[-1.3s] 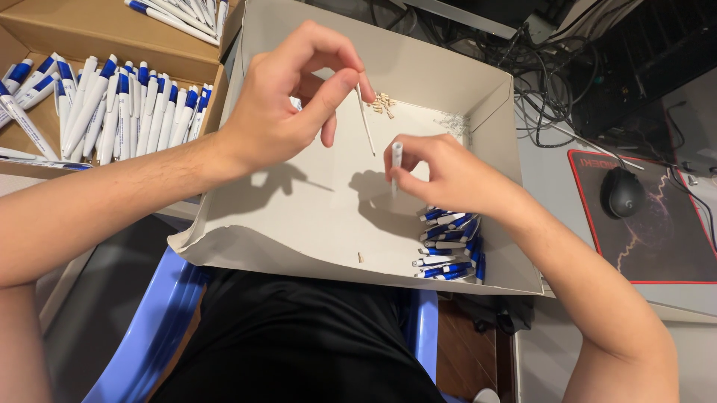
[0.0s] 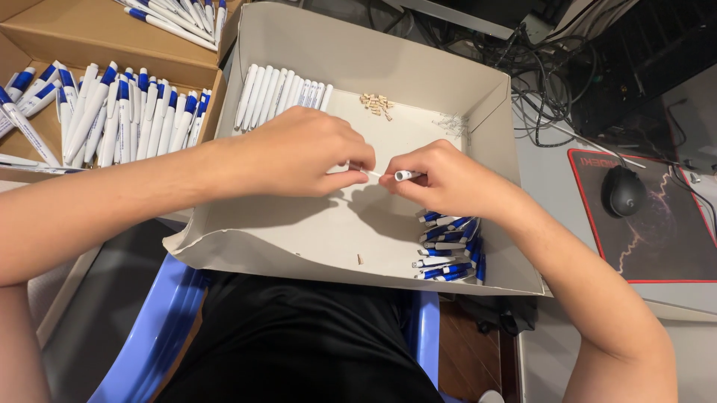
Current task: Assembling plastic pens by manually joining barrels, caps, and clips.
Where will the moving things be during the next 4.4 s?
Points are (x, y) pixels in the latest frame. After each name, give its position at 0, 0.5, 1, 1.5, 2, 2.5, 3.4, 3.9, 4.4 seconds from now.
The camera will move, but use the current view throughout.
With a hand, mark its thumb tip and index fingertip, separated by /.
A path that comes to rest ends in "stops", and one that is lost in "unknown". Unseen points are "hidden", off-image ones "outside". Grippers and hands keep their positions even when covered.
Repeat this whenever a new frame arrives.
thin white ink refill: (365, 171) (305, 214) (279, 244) hidden hidden hidden hidden hidden hidden
white pen barrel: (407, 176) (407, 170) (407, 168) (399, 156) (376, 154) (368, 134) (330, 108) hidden hidden
left hand: (359, 172)/(356, 174) (291, 203)/(285, 202) (251, 220)/(250, 227) (268, 229)/(268, 238) (357, 187)/(367, 149) (355, 130)/(358, 124) (303, 111)/(291, 116) (269, 96)/(286, 108) (293, 113)/(286, 110)
right hand: (395, 181)/(391, 194) (388, 178)/(382, 183) (390, 175)/(382, 178) (400, 160)/(389, 160) (399, 152)/(394, 138) (392, 165)/(374, 159) (406, 145)/(391, 163) (414, 138)/(403, 162) (469, 116)/(478, 126)

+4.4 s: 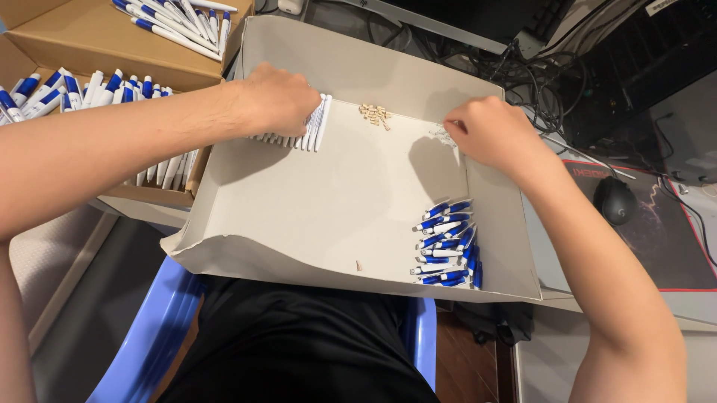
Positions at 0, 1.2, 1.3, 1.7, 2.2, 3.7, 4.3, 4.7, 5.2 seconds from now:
left hand: (295, 121)/(289, 118) (251, 57)/(235, 60) (210, 67)/(185, 61) (175, 109)/(165, 83) (176, 112)/(173, 97) unknown
right hand: (466, 126)/(475, 135) (454, 110)/(469, 130) (456, 119)/(468, 138) (424, 179)/(427, 186) (416, 201)/(416, 205) (417, 187)/(403, 159) (407, 206)/(390, 199) (412, 196)/(396, 211) (413, 197)/(408, 215)

